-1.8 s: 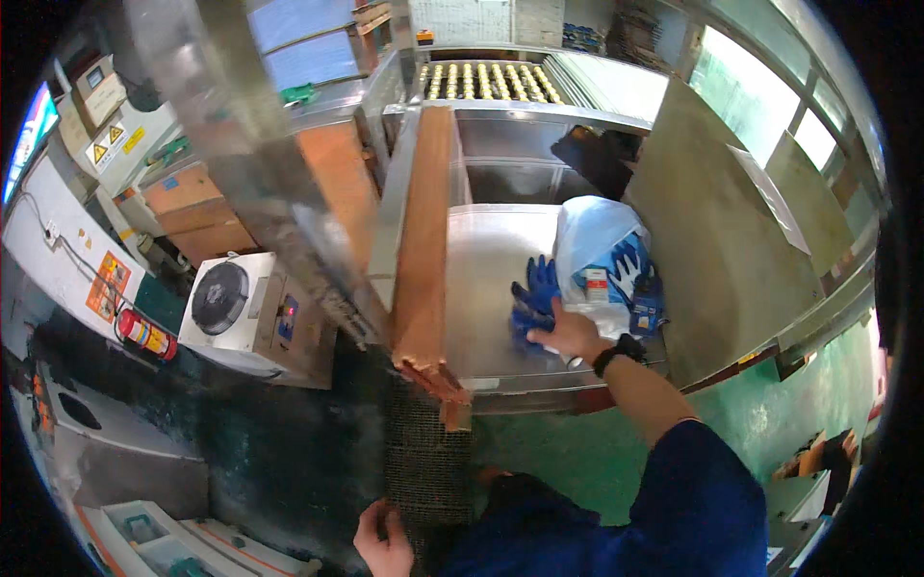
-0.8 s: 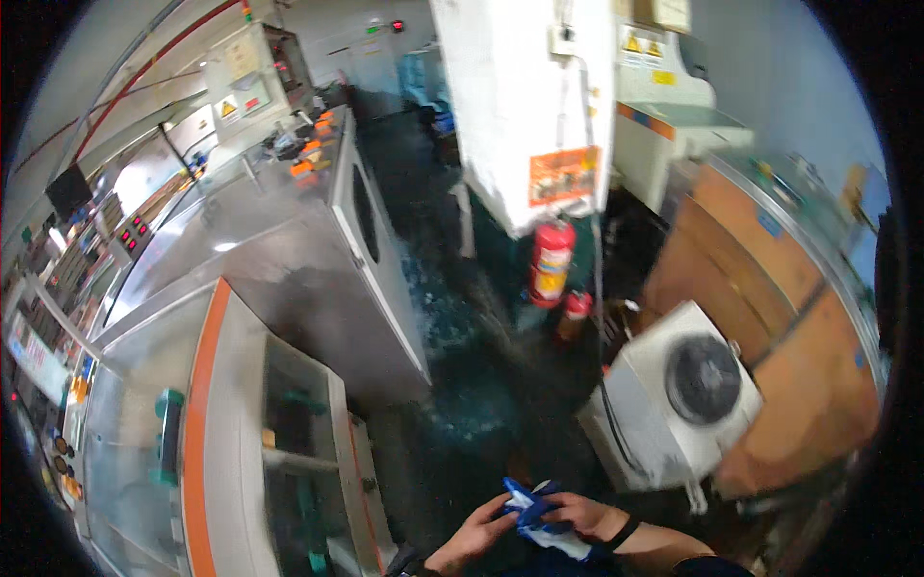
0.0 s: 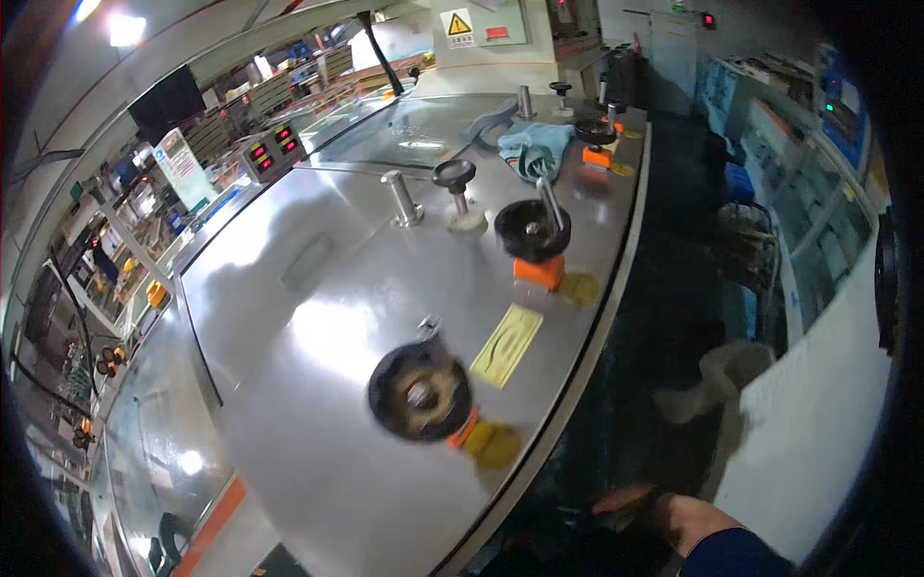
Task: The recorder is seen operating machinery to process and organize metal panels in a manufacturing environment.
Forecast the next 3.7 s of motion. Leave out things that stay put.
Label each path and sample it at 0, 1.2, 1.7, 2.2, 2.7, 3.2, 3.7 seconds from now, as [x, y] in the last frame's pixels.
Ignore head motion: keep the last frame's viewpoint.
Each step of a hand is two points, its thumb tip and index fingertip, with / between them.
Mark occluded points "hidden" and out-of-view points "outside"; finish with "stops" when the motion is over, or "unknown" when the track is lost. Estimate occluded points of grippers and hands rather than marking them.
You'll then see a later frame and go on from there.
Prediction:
left hand: [453, 574]/[459, 571] [644, 315]/[639, 321] [658, 153]/[657, 160] [659, 91]/[661, 95] [662, 74]/[663, 75] [674, 80]/[673, 81] [665, 82]/[667, 82]
right hand: [605, 514]/[592, 511] [665, 241]/[658, 246] [667, 153]/[664, 160] [667, 92]/[666, 97] [671, 84]/[670, 86] [675, 82]/[674, 82] [667, 77]/[667, 78]

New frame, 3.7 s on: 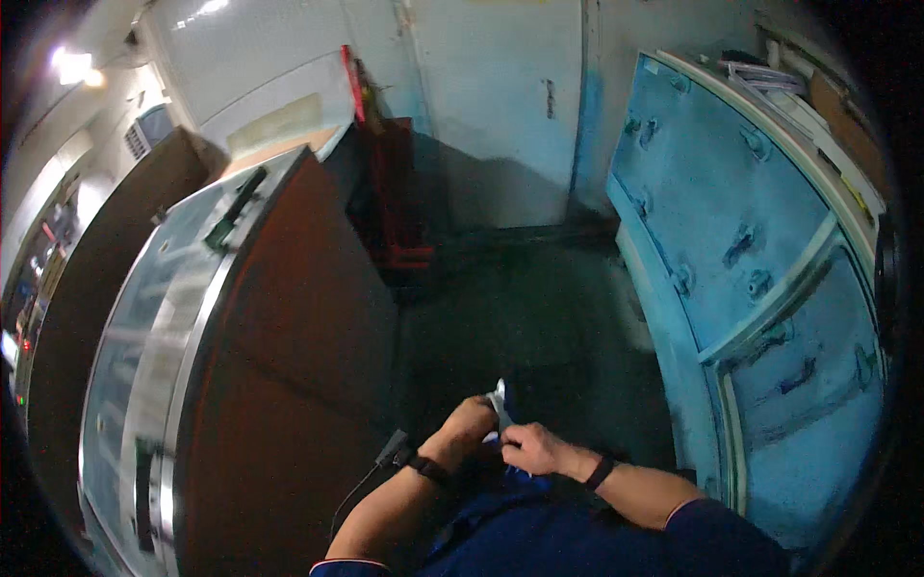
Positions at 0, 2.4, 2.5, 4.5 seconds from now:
blue and white work glove: [515, 476] [600, 166] [596, 172] [495, 62]
white door: [498, 108] [498, 37] [461, 34] hidden
left hand: [491, 423]/[504, 417] [533, 126]/[524, 131] [529, 141]/[520, 145] [364, 70]/[359, 71]
right hand: [500, 447]/[503, 445] [599, 153]/[597, 159] [594, 157]/[592, 163] [500, 51]/[501, 51]

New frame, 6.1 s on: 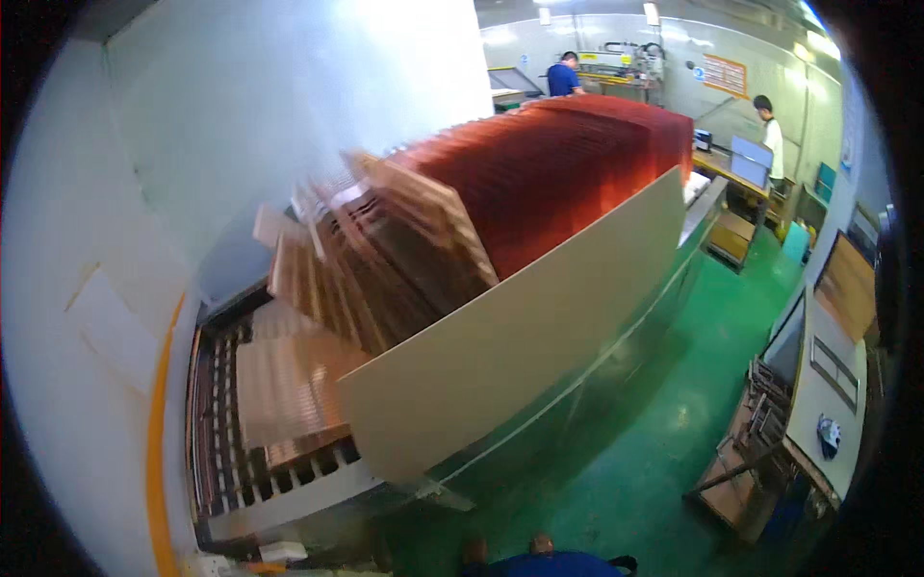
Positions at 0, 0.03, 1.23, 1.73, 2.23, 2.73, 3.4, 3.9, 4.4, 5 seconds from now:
blue and white work glove: hidden hidden [742, 386] [773, 334] [778, 269] [771, 245] [768, 253] [767, 258] [751, 244] [753, 245]
left hand: outside outside [724, 429]/[718, 402] [753, 334]/[758, 332] [768, 269]/[766, 277] [771, 236]/[772, 240] [769, 251]/[768, 256] [768, 266]/[769, 268] [747, 253]/[751, 257] [749, 247]/[751, 253]
right hand: outside outside [769, 367]/[754, 361] [785, 322]/[778, 317] [784, 264]/[778, 259] [767, 245]/[761, 243] [770, 249]/[767, 250] [772, 248]/[771, 249] [760, 234]/[757, 231] [757, 244]/[753, 244]

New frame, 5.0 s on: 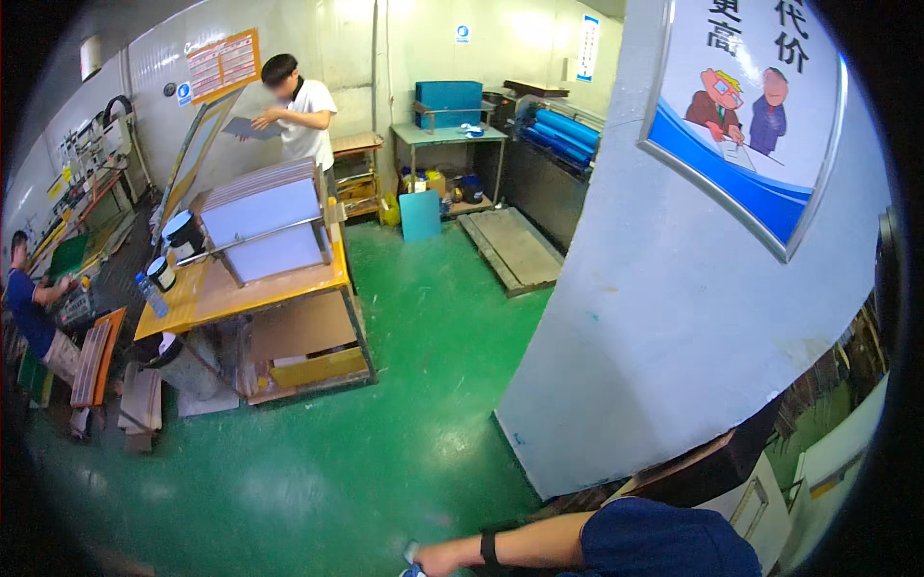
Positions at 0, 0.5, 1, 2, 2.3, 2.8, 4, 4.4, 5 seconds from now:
blue and white work glove: [411, 557] [338, 563] outside hidden hidden hidden hidden hidden hidden
left hand: [409, 572]/[421, 574] outside outside unknown
right hand: [424, 573]/[412, 570] outside/[324, 565] outside unknown

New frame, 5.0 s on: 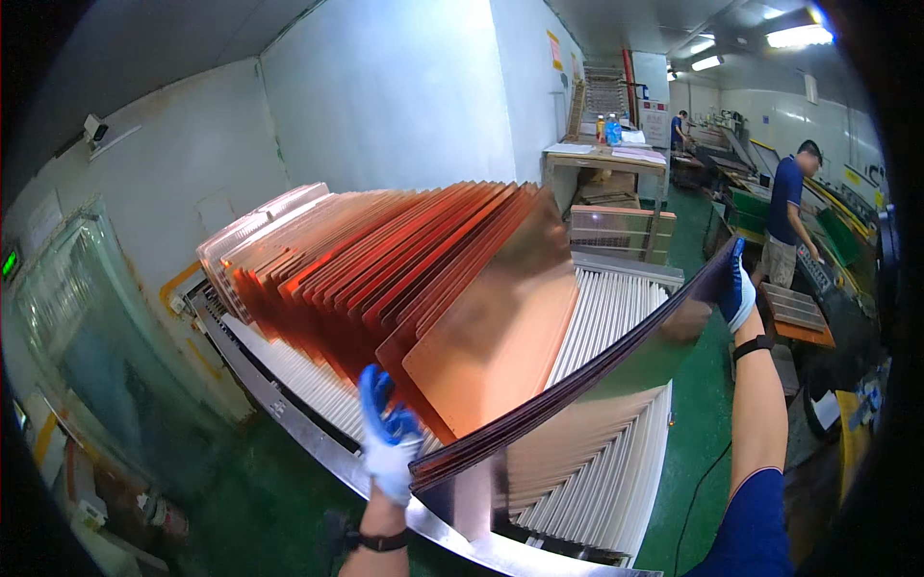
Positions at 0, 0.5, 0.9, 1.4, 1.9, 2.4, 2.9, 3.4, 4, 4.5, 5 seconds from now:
stack of copper panels: [592, 411] [612, 416] [609, 425] [593, 416] [573, 405] [580, 410] [585, 405] [584, 407] [557, 406] [579, 411] [570, 407]
small batch of copper panels: [494, 317] [486, 318] [506, 303] [503, 292] [376, 384] [556, 381] hidden hidden hidden hidden hidden
small batch of copper panels: hidden [424, 278] [424, 278] [424, 278] [424, 278] [424, 278] [424, 278] [453, 291] [453, 293] [374, 376] [543, 358]
left hand: [421, 418]/[377, 376] [450, 373]/[402, 351] [469, 350]/[422, 332] [463, 320]/[457, 319] [318, 478]/[318, 469] [409, 480]/[415, 447] [461, 482]/[433, 431] [416, 338]/[390, 335] [365, 340]/[370, 357] [225, 479]/[230, 466] [358, 436]/[388, 419]

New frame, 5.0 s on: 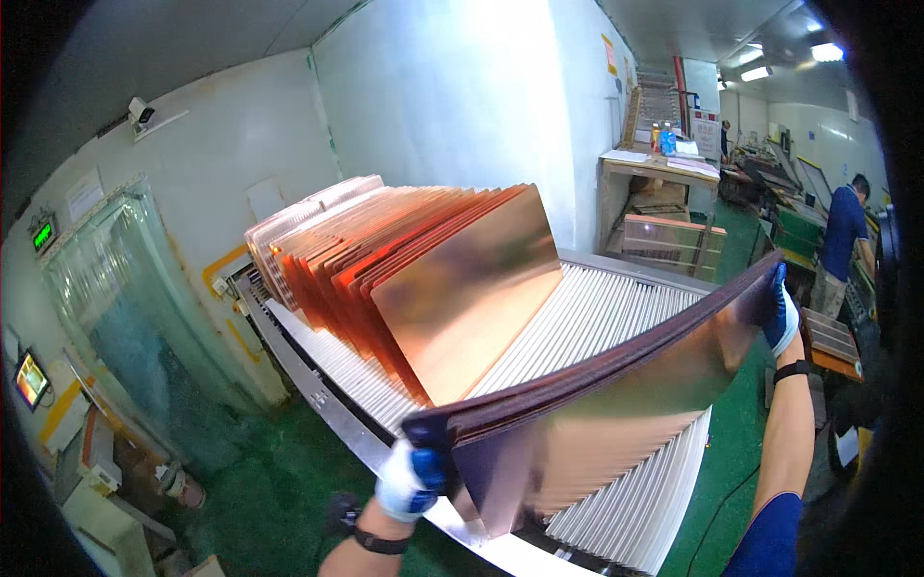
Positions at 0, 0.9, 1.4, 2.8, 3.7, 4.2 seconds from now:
stack of copper panels: [614, 418] [633, 425] [612, 417] [783, 531] hidden hidden
small batch of copper panels: [469, 296] [492, 284] [481, 296] hidden hidden hidden
left hand: [405, 433]/[437, 418] [440, 315]/[424, 304] [350, 358]/[377, 368] [499, 438]/[503, 420] unknown

